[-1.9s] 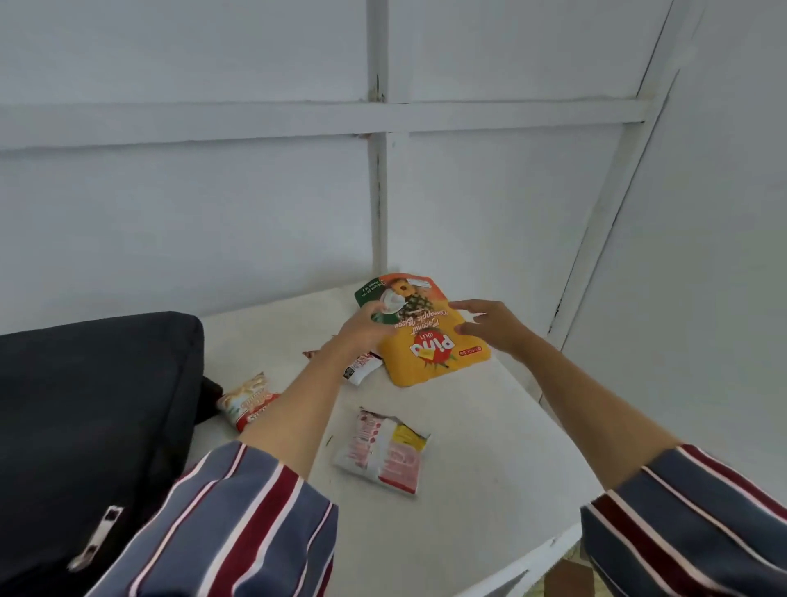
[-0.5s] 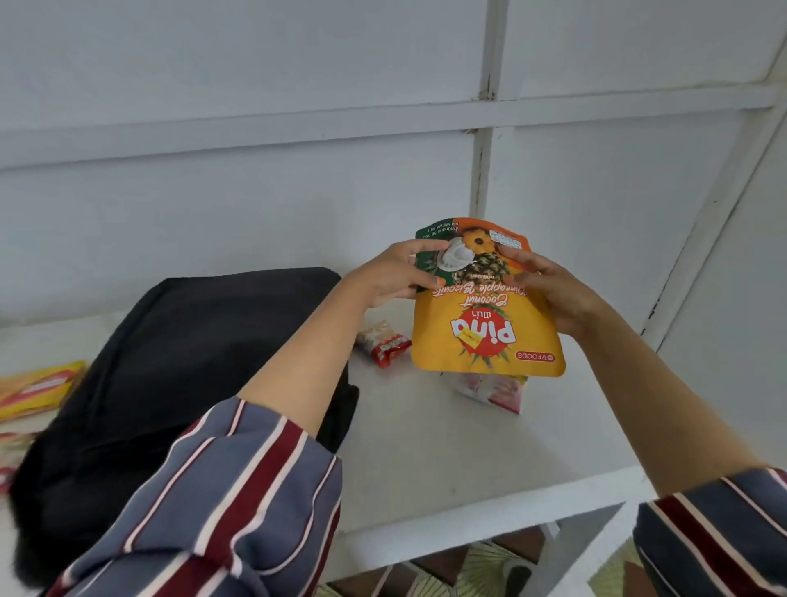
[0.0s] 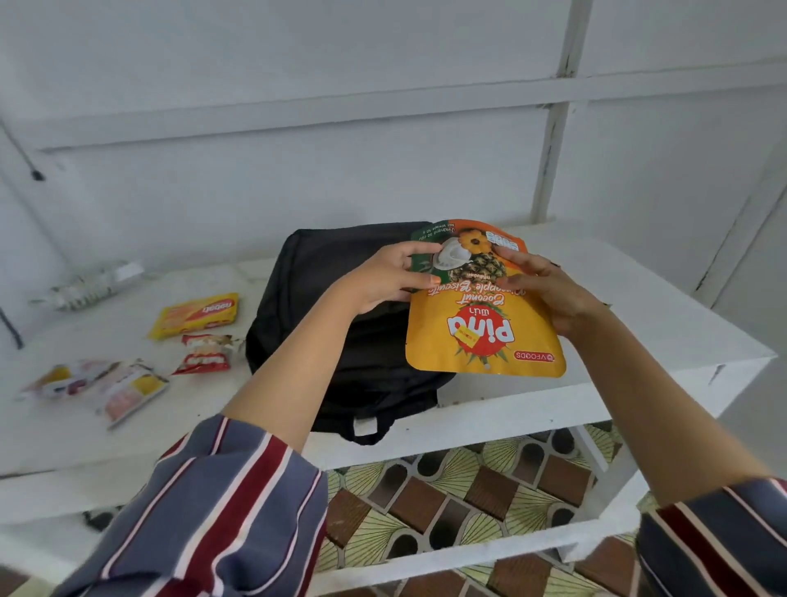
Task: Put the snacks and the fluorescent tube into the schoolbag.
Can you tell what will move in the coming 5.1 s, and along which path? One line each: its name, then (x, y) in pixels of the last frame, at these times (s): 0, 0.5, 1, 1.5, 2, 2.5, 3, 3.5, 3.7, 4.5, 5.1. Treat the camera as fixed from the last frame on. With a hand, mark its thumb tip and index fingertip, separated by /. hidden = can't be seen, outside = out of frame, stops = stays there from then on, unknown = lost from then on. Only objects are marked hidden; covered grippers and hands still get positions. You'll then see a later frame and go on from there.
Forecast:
yellow pineapple biscuit pouch: (482, 302) (453, 351) (454, 366) (451, 410) (393, 407) (359, 365) (348, 320) (328, 319) (332, 318) (328, 294) (330, 285)
black backpack: (357, 326) (357, 326) (357, 326) (352, 318) (354, 313) (350, 315) (347, 317) stops
left hand: (438, 283)/(443, 249) (359, 337)/(361, 362) (340, 386)/(366, 366) (333, 359)/(356, 346) (324, 326)/(350, 294) (332, 267)/(348, 239) (330, 257)/(342, 230) stops
right hand: (493, 284)/(487, 255) (468, 332)/(458, 298) (490, 359)/(461, 307) (483, 386)/(448, 334) (399, 377)/(389, 338) (365, 339)/(355, 308) (346, 292)/(358, 271) (303, 330)/(310, 293) (309, 334)/(314, 293) (320, 331)/(306, 294) (329, 320)/(317, 301)

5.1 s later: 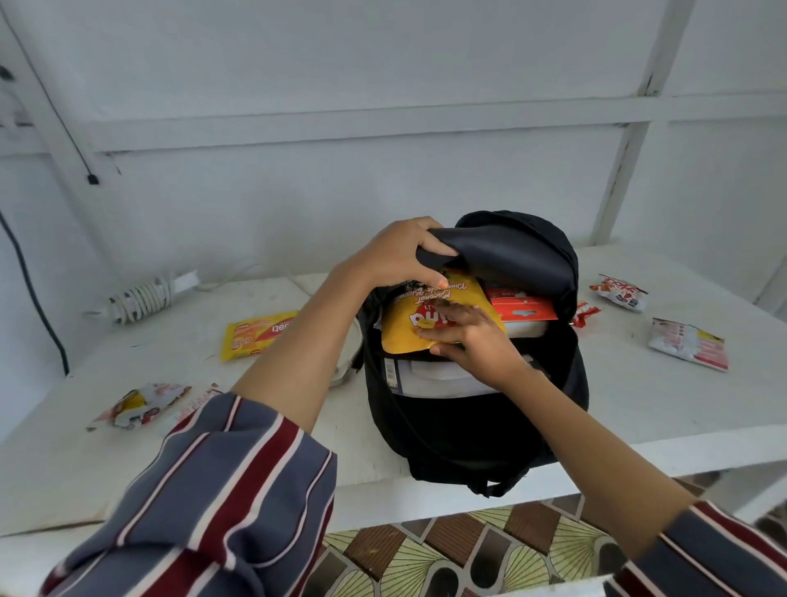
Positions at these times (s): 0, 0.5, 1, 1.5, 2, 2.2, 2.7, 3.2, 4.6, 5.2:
yellow pineapple biscuit pouch: (433, 310) (426, 305) (425, 324) hidden hidden hidden hidden hidden hidden hidden
black backpack: (473, 351) (476, 349) (470, 359) (470, 362) (474, 358) (478, 358) (477, 360) (231, 235) stops
left hand: (448, 281)/(457, 251) (449, 279)/(458, 248) (448, 312)/(456, 302) (456, 264)/(447, 272) (450, 411)/(461, 384) (450, 414)/(459, 386) (448, 419)/(456, 394) (283, 332)/(292, 312) (132, 304)/(115, 275) (141, 309)/(139, 292)
right hand: (432, 348)/(417, 327) (418, 334)/(404, 316) (442, 366)/(432, 331) (557, 273)/(542, 252) (489, 376)/(475, 331) (490, 380)/(477, 333) (488, 389)/(473, 339) (369, 306)/(354, 292) (181, 286)/(173, 270) (175, 295)/(158, 277)

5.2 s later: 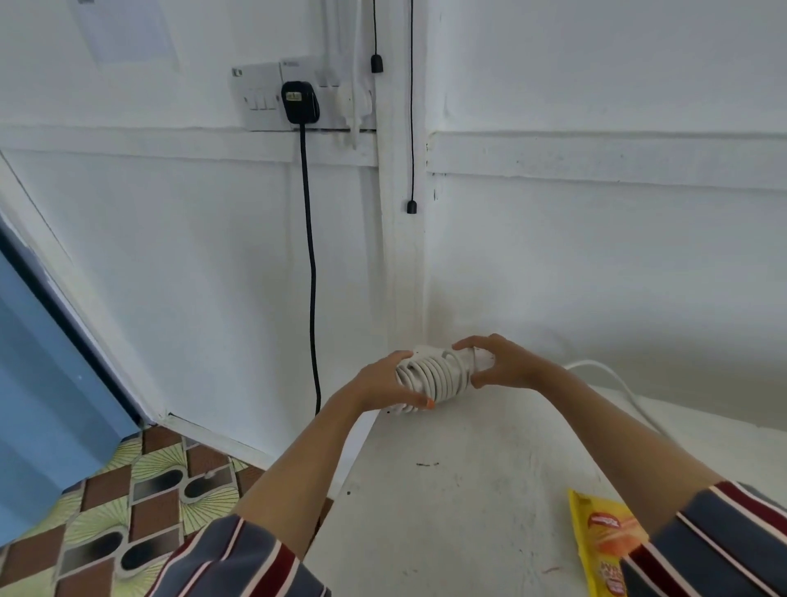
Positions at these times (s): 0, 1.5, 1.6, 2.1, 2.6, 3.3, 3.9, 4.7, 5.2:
white power strip with wound cord: (437, 373) (478, 366) (476, 369) (490, 362) (495, 355) (470, 331) (462, 310) (489, 334) (509, 359)
left hand: (434, 408)/(416, 357) (468, 411)/(475, 328) (477, 427)/(477, 318) (514, 424)/(501, 313) (510, 394)/(507, 303) (488, 381)/(482, 289) (490, 358)/(476, 281) (504, 370)/(493, 301) (533, 413)/(523, 302)
right hand: (468, 387)/(447, 349) (506, 404)/(500, 309) (501, 404)/(500, 308) (514, 406)/(518, 292) (567, 294)/(556, 246) (564, 322)/(556, 336) (516, 351)/(506, 384) (551, 317)/(550, 309) (536, 337)/(549, 334)

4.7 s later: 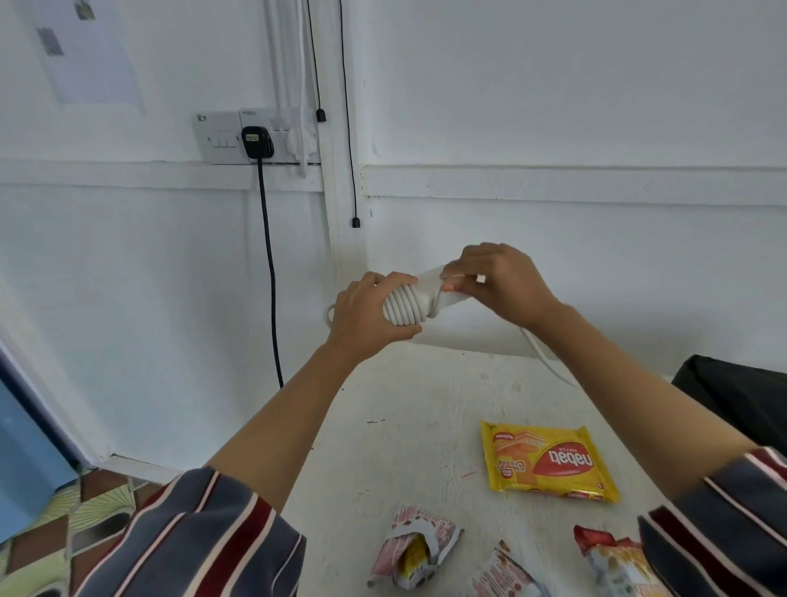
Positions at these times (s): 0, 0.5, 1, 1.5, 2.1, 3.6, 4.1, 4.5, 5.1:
white power strip with wound cord: (408, 302) (423, 319) (425, 316) (425, 317) (407, 266) (491, 323) (495, 311) (478, 297) (462, 264)
left hand: (422, 329)/(411, 281) (442, 353)/(430, 278) (459, 344)/(437, 277) (454, 343)/(449, 271) (448, 280)/(416, 232) (519, 352)/(511, 297) (528, 338)/(503, 274) (516, 322)/(502, 264) (510, 271)/(474, 228)
right hand: (443, 282)/(444, 279) (440, 302)/(446, 296) (445, 294)/(437, 292) (448, 281)/(434, 302) (512, 351)/(506, 368) (526, 268)/(526, 265) (513, 245)/(520, 249) (508, 315)/(518, 318) (557, 303)/(555, 311)

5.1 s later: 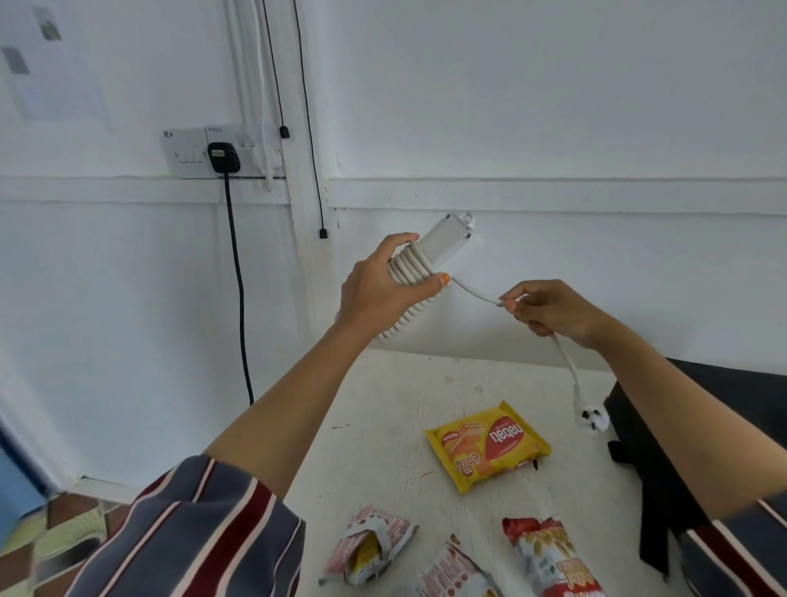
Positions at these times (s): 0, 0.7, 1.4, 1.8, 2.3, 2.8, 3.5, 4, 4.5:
white power strip with wound cord: (412, 271) (451, 329) (466, 349) (464, 355) (446, 337) (422, 328) (430, 333) (437, 347) (471, 354)
left hand: (450, 276)/(421, 237) (472, 353)/(458, 295) (501, 376)/(487, 320) (497, 382)/(487, 327) (479, 356)/(472, 295) (458, 341)/(432, 294) (463, 346)/(442, 294) (469, 363)/(460, 307) (505, 374)/(499, 313)
right hand: (504, 306)/(502, 313) (486, 325)/(473, 319) (484, 335)/(506, 327) (516, 334)/(521, 348) (483, 348)/(476, 360) (453, 369)/(454, 341) (464, 350)/(453, 359) (463, 332)/(457, 361) (483, 353)/(485, 364)

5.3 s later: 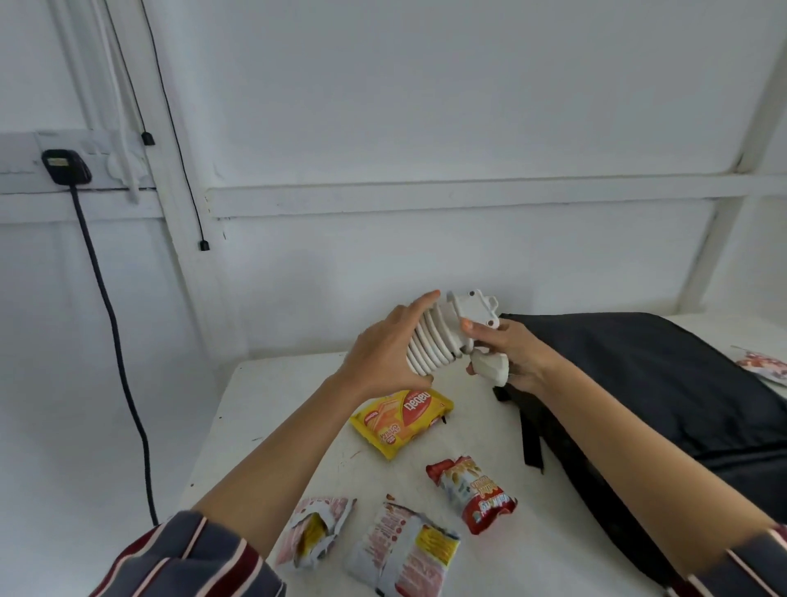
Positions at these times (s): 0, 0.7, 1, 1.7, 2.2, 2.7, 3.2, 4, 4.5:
white power strip with wound cord: (434, 335) (470, 324) (462, 329) (494, 333) (518, 352) (562, 390) (671, 439) outside outside
left hand: (435, 380)/(436, 291) (470, 366)/(483, 269) (468, 366)/(472, 289) (498, 366)/(501, 302) (520, 387)/(525, 322) (560, 433)/(579, 339) (671, 491)/(670, 391) outside outside
right hand: (455, 328)/(455, 337) (489, 330)/(492, 332) (480, 345)/(479, 351) (527, 322)/(511, 339) (539, 326)/(517, 343) (579, 372)/(561, 369) (712, 432)/(670, 404) outside outside/(786, 420)

